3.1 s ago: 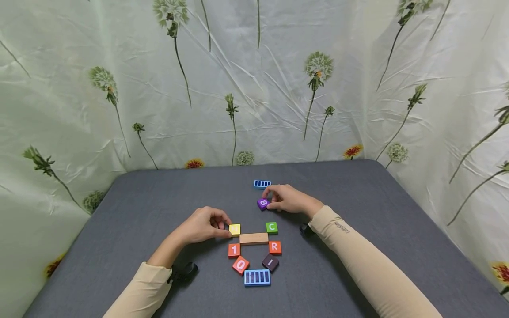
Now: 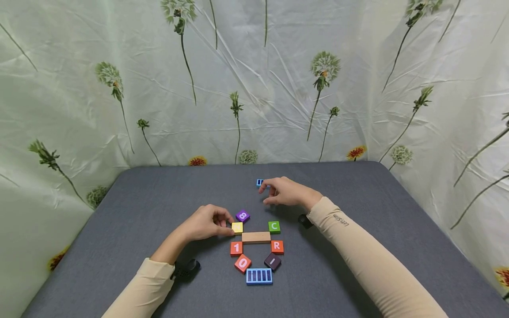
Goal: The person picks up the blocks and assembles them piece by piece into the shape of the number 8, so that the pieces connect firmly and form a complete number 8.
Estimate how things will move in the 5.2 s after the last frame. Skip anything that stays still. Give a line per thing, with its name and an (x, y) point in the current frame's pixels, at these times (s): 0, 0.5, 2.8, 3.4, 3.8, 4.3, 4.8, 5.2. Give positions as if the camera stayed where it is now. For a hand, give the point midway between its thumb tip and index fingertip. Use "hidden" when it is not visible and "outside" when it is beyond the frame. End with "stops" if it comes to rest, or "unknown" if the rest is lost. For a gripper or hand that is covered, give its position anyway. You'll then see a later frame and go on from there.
green number 3 tile: (281, 189) (281, 189) (276, 199) (274, 204) (270, 208) (268, 214) stops
right hand: (259, 199) (278, 190) (275, 199) (272, 204) (269, 208) (266, 214) stops

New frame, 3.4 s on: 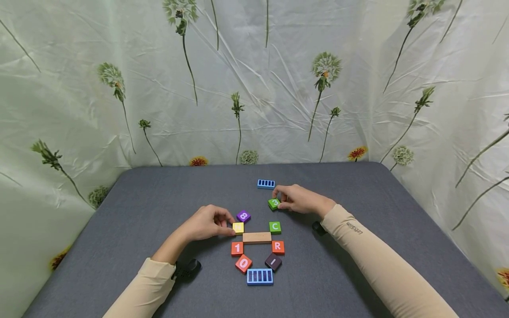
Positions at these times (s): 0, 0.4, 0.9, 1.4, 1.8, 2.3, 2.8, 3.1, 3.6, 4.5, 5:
green number 3 tile: (274, 204) (271, 209) (269, 214) stops
right hand: (273, 204) (270, 208) (267, 215) (266, 217) (266, 217) (267, 216) (267, 216) (268, 215) (268, 209) (270, 187) (270, 187)

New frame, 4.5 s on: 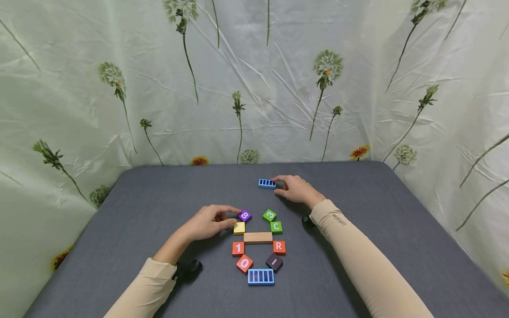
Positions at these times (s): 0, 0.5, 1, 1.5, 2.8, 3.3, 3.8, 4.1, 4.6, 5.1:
blue slotted rectangular block: (267, 184) (268, 184) (268, 186) (264, 189) (258, 203) (255, 205) stops
right hand: (271, 187) (271, 187) (271, 188) (268, 191) (263, 204) (259, 206) stops

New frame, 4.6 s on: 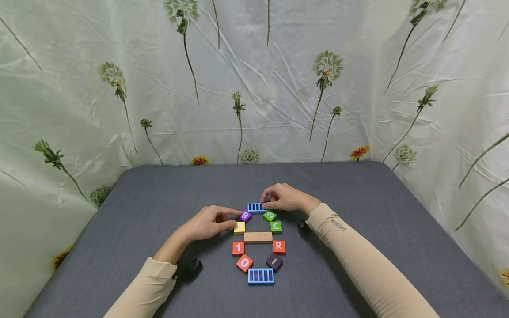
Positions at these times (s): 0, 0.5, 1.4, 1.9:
right hand: (259, 208) (260, 207) (272, 207) (274, 209)

